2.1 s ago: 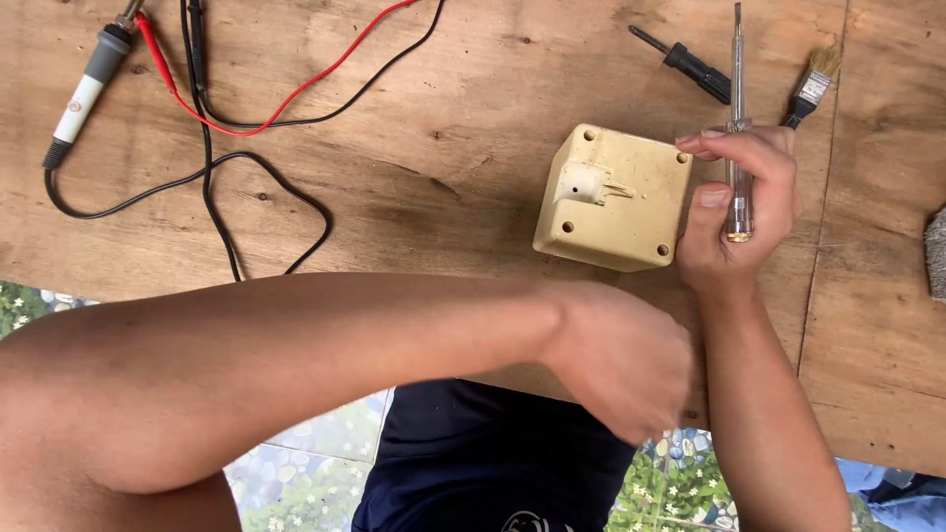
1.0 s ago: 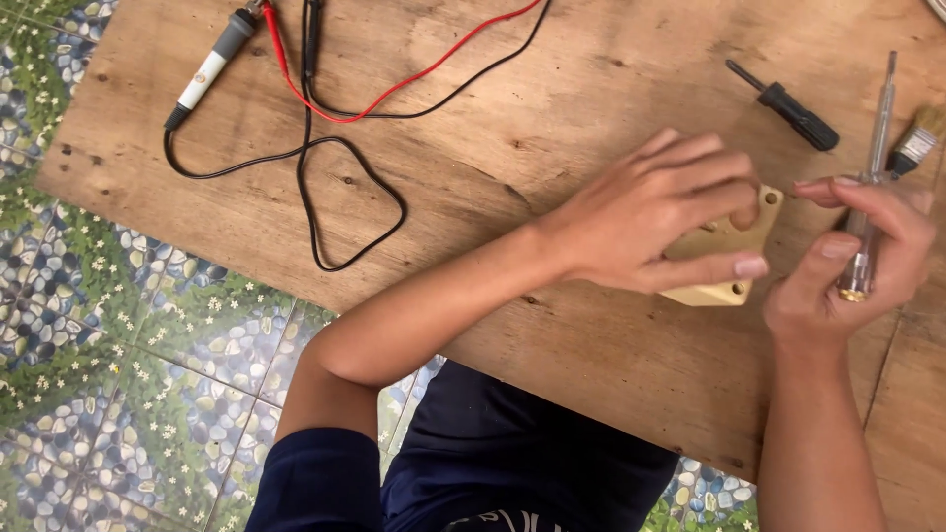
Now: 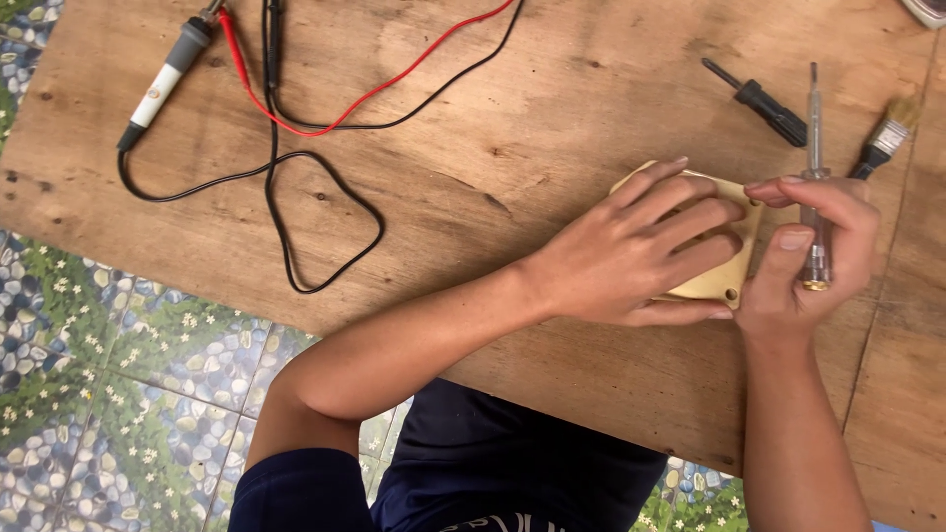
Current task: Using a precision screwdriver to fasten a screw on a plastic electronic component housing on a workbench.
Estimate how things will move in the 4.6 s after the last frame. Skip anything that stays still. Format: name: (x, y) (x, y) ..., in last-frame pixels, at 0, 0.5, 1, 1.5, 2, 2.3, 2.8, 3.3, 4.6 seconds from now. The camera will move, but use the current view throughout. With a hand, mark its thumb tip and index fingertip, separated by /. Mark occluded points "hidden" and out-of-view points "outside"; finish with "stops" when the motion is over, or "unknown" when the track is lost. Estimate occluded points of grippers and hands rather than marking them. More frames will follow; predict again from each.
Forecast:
clear-handled screwdriver with brass cap: (816, 177) (821, 179) (821, 178) (817, 179) (821, 182) (824, 183) (846, 263) (800, 291) (756, 275)
cream plastic housing: (689, 236) (689, 236) (689, 236) (689, 236) (689, 236) (695, 240) (707, 254) stops
left hand: (732, 312)/(726, 243) (741, 309)/(731, 243) (589, 277)/(698, 99) (479, 119)/(653, 41) (656, 261)/(720, 106) (675, 314)/(734, 160) (677, 337)/(730, 126) (692, 335)/(746, 146) (687, 333)/(717, 147)
right hand: (798, 231)/(791, 190) (801, 231)/(788, 193) (801, 231)/(785, 193) (799, 228)/(781, 193) (801, 232)/(782, 197) (803, 234)/(784, 196) (909, 296)/(866, 247) (815, 307)/(917, 276) (757, 277)/(733, 258)

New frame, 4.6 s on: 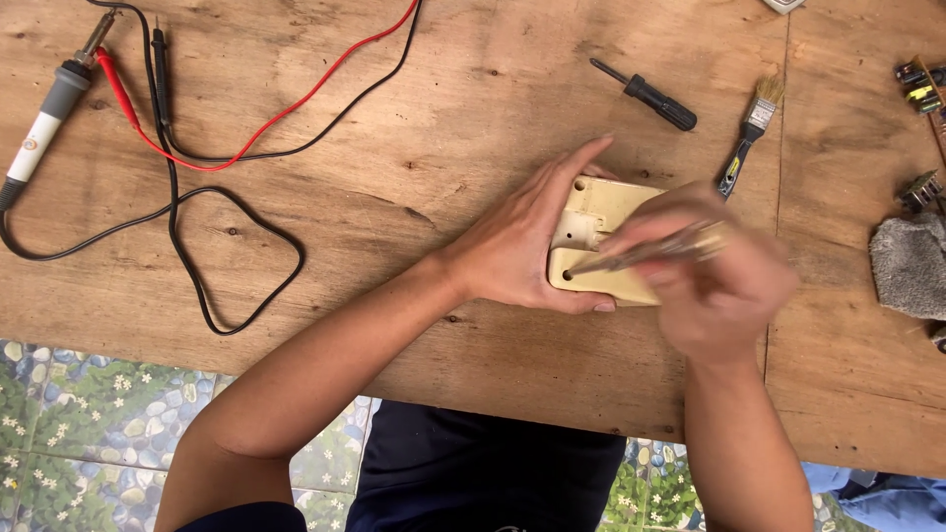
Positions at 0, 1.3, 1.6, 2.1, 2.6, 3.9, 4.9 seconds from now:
clear-handled screwdriver with brass cap: (645, 254) (597, 164) (605, 125) (576, 170) (593, 169) (617, 170) (616, 166)
cream plastic housing: (615, 244) (601, 242) (599, 237) (594, 243) (600, 246) (612, 246) (615, 248)
left hand: (608, 317)/(604, 141) (598, 311)/(595, 180) (611, 295)/(590, 159) (591, 315)/(584, 174) (594, 318)/(593, 176) (598, 316)/(600, 177) (597, 316)/(609, 178)
right hand: (643, 256)/(625, 241) (600, 146)/(613, 131) (641, 61)/(689, 130) (564, 128)/(626, 137) (592, 114)/(642, 150) (631, 181)/(634, 154) (604, 187)/(631, 167)

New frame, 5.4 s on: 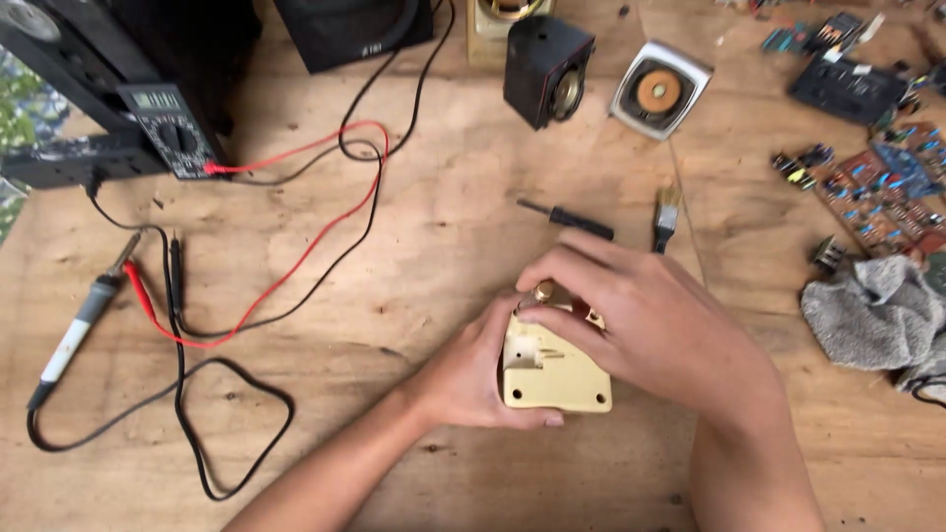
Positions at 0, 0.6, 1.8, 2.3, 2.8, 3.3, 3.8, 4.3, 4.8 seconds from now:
left hand: (553, 419)/(538, 298) (552, 421)/(538, 304) (551, 426)/(533, 299) (553, 423)/(534, 297) (551, 426)/(538, 303) (553, 423)/(537, 300) (552, 425)/(532, 297) (552, 425)/(529, 297) (554, 425)/(519, 277)
right hand: (526, 311)/(532, 300) (523, 305)/(548, 288) (549, 300)/(518, 271) (546, 308)/(524, 286) (539, 311)/(555, 292) (528, 307)/(560, 293) (545, 305)/(532, 277) (539, 312)/(530, 277) (543, 306)/(548, 291)

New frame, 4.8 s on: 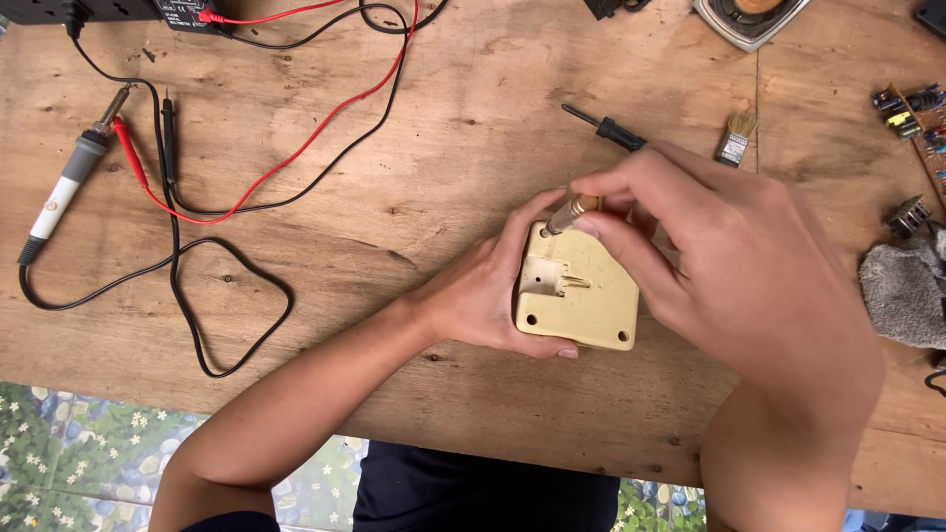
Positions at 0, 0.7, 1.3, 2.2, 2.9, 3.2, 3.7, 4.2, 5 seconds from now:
left hand: (568, 355)/(557, 187) (562, 357)/(553, 183) (554, 354)/(552, 183) (556, 354)/(552, 185) (561, 353)/(557, 183) (567, 356)/(559, 187) (569, 358)/(570, 203) (568, 358)/(561, 195) (567, 355)/(553, 179)
right hand: (589, 220)/(598, 203) (593, 224)/(580, 190) (577, 227)/(571, 192) (602, 216)/(574, 198) (570, 223)/(598, 196) (608, 212)/(574, 184) (590, 211)/(553, 185) (586, 218)/(557, 194) (556, 207)/(626, 225)

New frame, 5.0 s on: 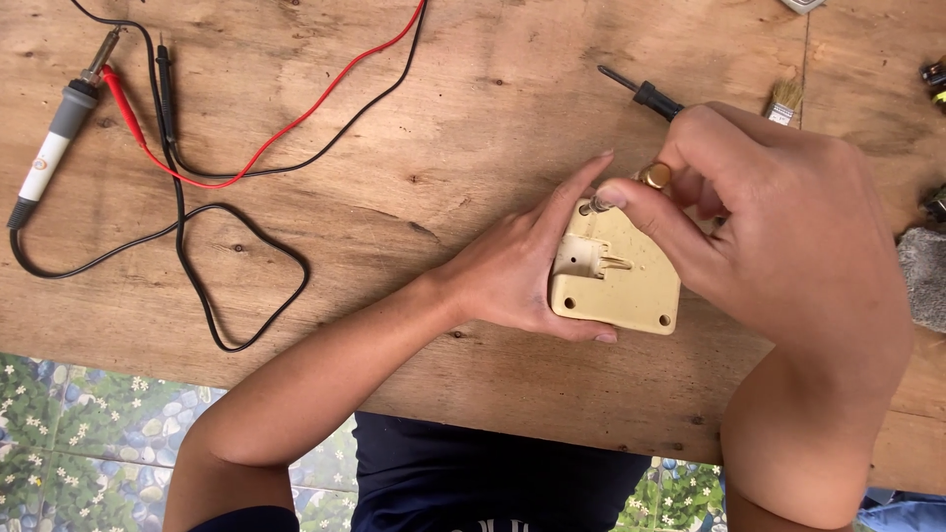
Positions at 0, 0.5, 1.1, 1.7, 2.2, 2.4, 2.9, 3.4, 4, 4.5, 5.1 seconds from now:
clear-handled screwdriver with brass cap: (609, 197) (622, 194) (627, 194) (627, 193) (627, 192) (627, 195) (625, 200) (623, 203) (623, 187) (630, 194) (619, 197)
left hand: (608, 339)/(603, 151) (608, 338)/(607, 154) (609, 341)/(610, 157) (608, 340)/(610, 161) (609, 342)/(612, 161) (608, 341)/(611, 164) (609, 342)/(611, 159) (612, 341)/(610, 157) (610, 342)/(612, 194) (607, 344)/(603, 197) (608, 343)/(606, 201)
right hand: (614, 184)/(691, 206) (637, 196)/(695, 213) (649, 210)/(640, 171) (653, 200)/(637, 171) (619, 192)/(643, 181) (626, 205)/(639, 176) (633, 213)/(631, 182) (634, 224)/(639, 194) (634, 196)/(651, 163) (650, 197)/(649, 173) (646, 199)/(638, 174)

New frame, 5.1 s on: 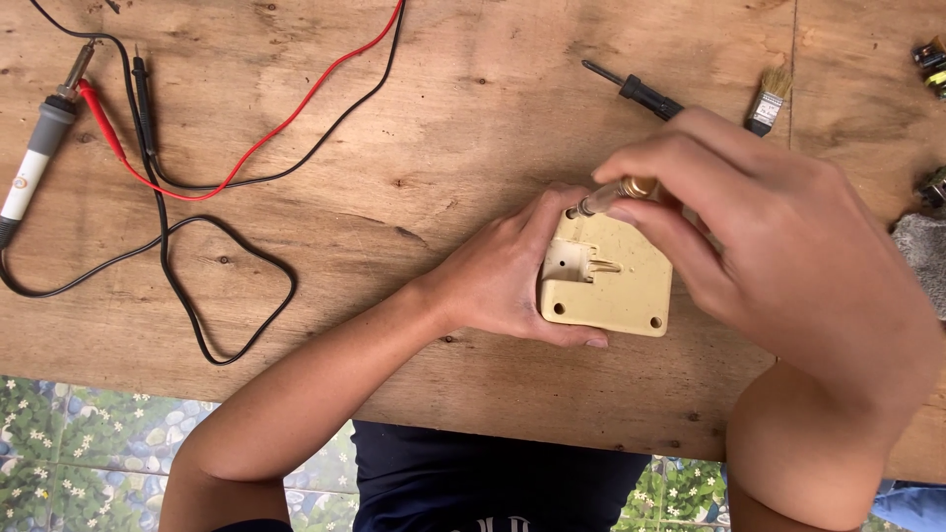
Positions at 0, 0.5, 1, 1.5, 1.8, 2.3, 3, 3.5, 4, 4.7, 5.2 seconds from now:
right hand: (627, 201)/(618, 176) (617, 210)/(630, 198) (592, 214)/(627, 191) (622, 208)/(621, 193) (611, 215)/(592, 198) (593, 220)/(625, 196) (601, 214)/(607, 190) (573, 185)/(667, 204) (637, 197)/(647, 170) (633, 199)/(644, 175) (648, 186)/(637, 159)

